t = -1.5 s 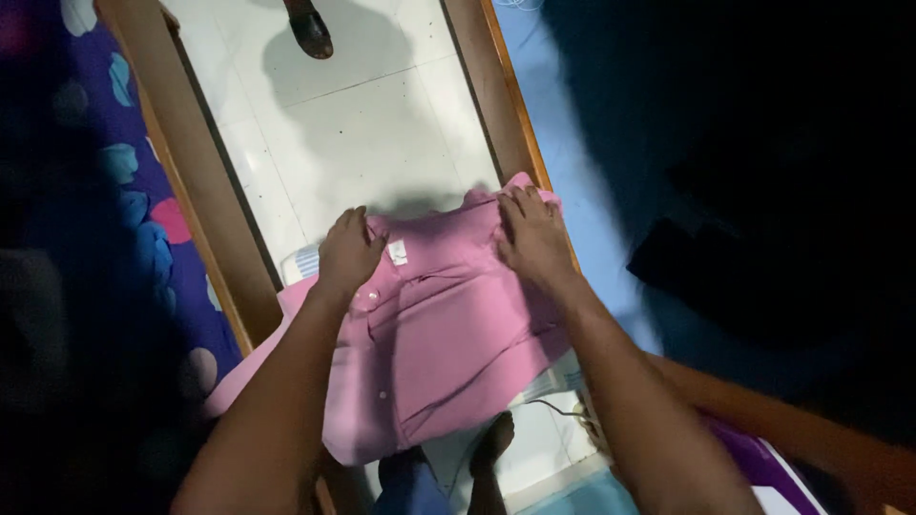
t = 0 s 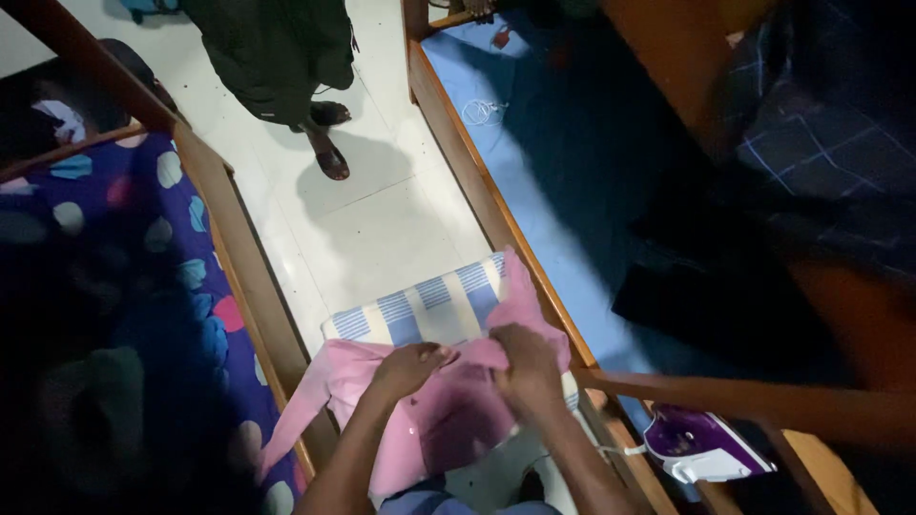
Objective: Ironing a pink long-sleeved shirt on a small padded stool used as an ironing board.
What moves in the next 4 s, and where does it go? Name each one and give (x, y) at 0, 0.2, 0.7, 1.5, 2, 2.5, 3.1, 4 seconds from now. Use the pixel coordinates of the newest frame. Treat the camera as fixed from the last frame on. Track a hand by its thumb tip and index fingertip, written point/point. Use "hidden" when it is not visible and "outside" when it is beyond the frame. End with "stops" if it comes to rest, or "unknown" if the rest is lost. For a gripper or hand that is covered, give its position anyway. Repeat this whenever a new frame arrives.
pink long-sleeved shirt: (441, 401) (462, 415) (434, 428) (423, 480) (429, 499) (406, 470) (402, 451) (395, 441)
left hand: (444, 350)/(429, 342) (464, 358)/(460, 371) (367, 343)/(375, 336) (374, 404)/(357, 360) (375, 380)/(400, 397) (355, 397)/(346, 378) (334, 407)/(328, 380) (254, 376)/(281, 376)
right hand: (498, 362)/(494, 336) (529, 365)/(531, 343) outside/(415, 466) (428, 451)/(428, 432) (412, 463)/(403, 439) (431, 422)/(422, 401) (406, 393)/(429, 349) (443, 408)/(462, 390)

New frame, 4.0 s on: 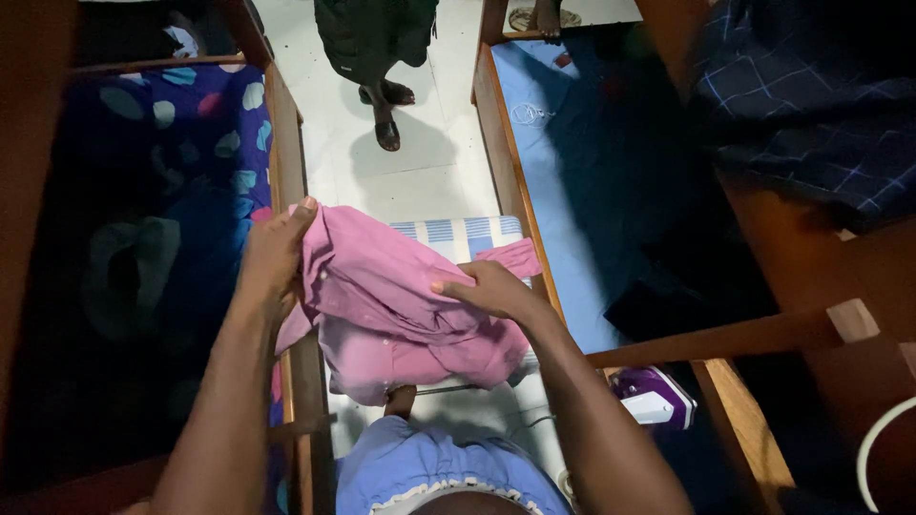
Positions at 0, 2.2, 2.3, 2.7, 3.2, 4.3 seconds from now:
pink long-sleeved shirt: (394, 300) (242, 255) (271, 266) (312, 277) (244, 296) (377, 254)
right hand: (437, 289)/(454, 291) (479, 272)/(495, 287) (496, 253)/(501, 270) (494, 271)/(496, 278) (428, 337)/(439, 340) (530, 257)/(544, 271)

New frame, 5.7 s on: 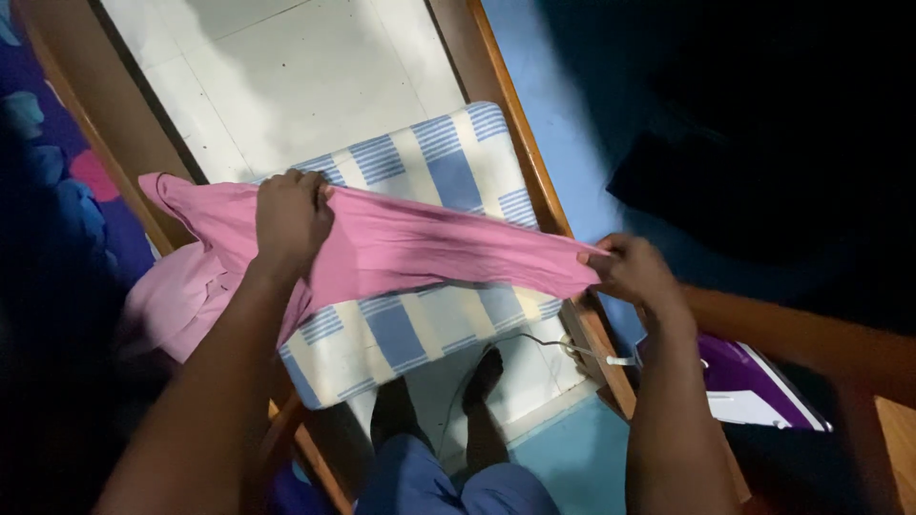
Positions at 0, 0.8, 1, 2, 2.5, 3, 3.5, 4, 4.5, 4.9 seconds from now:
pink long-sleeved shirt: (351, 250) (343, 284) (356, 287) (338, 301) (336, 302) (295, 298) (263, 271) (281, 265) (281, 270) (287, 263)
left hand: (329, 191)/(324, 191) (494, 315)/(507, 309) (488, 312)/(491, 314) (555, 334)/(552, 318) (574, 340)/(565, 323) (380, 341)/(398, 343) (246, 316)/(266, 316) (367, 247)/(352, 217) (392, 283)/(383, 236) (402, 311)/(417, 267)
right hand: (582, 257)/(591, 264) (619, 268)/(619, 281) (624, 277)/(631, 284) (626, 312)/(630, 272) (632, 289)/(626, 288) (496, 268)/(483, 261) (336, 254)/(343, 252) (526, 233)/(530, 234) (536, 234)/(542, 245) (457, 270)/(470, 231)

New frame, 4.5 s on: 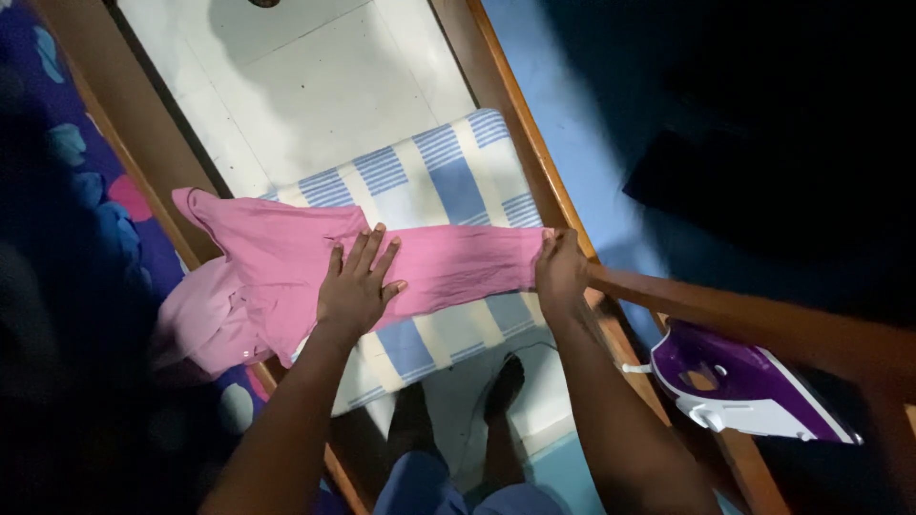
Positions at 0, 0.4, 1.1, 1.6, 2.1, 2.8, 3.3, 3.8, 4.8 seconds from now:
pink long-sleeved shirt: (308, 279) (314, 273) (313, 261) (311, 259) (306, 254) (301, 266) stops
purple and white iron: (744, 386) (744, 386) (744, 386) (744, 386) (744, 386) (744, 386) (744, 386) (722, 389) (603, 423)
left hand: (408, 285)/(398, 240) (419, 311)/(431, 269) (444, 286)/(451, 252) (461, 269)/(455, 229) (496, 275)/(507, 235) (537, 301)/(528, 261) (699, 418)/(691, 379) (738, 432)/(723, 419) (462, 386)/(477, 375)
right hand: (547, 231)/(554, 241) (470, 270)/(480, 231) (464, 303)/(477, 257) (482, 303)/(514, 261) (517, 265)/(542, 228) (541, 356)/(565, 324) (699, 444)/(723, 435) (678, 394)/(689, 382) (586, 444)/(595, 427)

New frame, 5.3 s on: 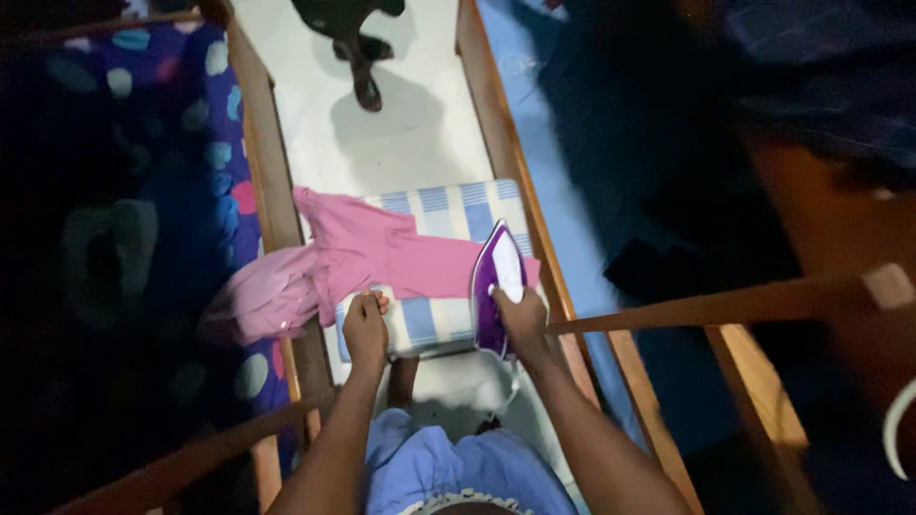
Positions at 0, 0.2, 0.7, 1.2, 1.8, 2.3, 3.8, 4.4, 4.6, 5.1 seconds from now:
pink long-sleeved shirt: (351, 262) (351, 262) (351, 262) (357, 260) (352, 258) (351, 249) (346, 244) (352, 251) (351, 252) (343, 244)
purple and white iron: (498, 286) (494, 266) (488, 258) (443, 246) (445, 232) (443, 219) (430, 233) (426, 201) (426, 193) (423, 206)
left hand: (367, 292)/(381, 300) (349, 286)/(364, 296) (376, 254)/(376, 267) (400, 288)/(380, 278) (396, 285)/(386, 286) (388, 269)/(380, 275) (387, 223)/(380, 234) (391, 233)/(387, 237) (391, 237)/(387, 239) (386, 224)/(389, 249)
right hand: (496, 290)/(505, 295) (493, 262)/(500, 271) (486, 248)/(495, 253) (438, 248)/(448, 234) (440, 236)/(450, 225) (436, 221)/(447, 208) (420, 234)/(440, 227) (419, 200)/(439, 185) (416, 188)/(437, 172) (411, 209)/(432, 189)

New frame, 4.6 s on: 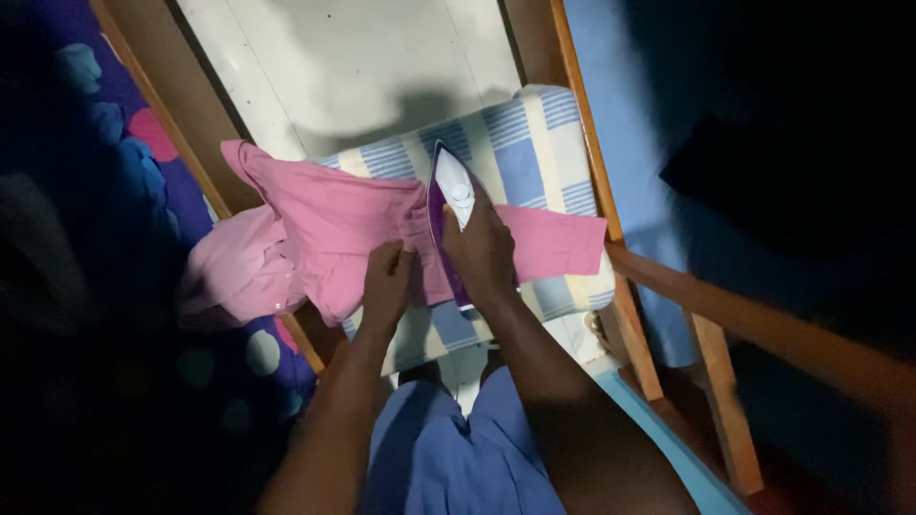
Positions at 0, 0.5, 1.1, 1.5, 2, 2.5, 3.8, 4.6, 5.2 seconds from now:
purple and white iron: (461, 217) (461, 246) (468, 283) (456, 239) (466, 281) (463, 262) (455, 246) (459, 297) (451, 246)
left hand: (409, 250)/(401, 244) (404, 250)/(411, 276) (419, 277)/(405, 265) (425, 261)/(423, 247) (404, 239)/(414, 264) (410, 257)/(409, 278) (421, 266)/(420, 257) (418, 263)/(419, 252) (415, 257)/(416, 246)
right hand: (445, 209)/(473, 172) (443, 248)/(469, 208) (454, 288)/(474, 245) (445, 231)/(464, 194) (457, 280)/(478, 245) (454, 254)/(474, 218) (443, 244)/(467, 207) (447, 296)/(471, 258) (439, 242)/(460, 206)

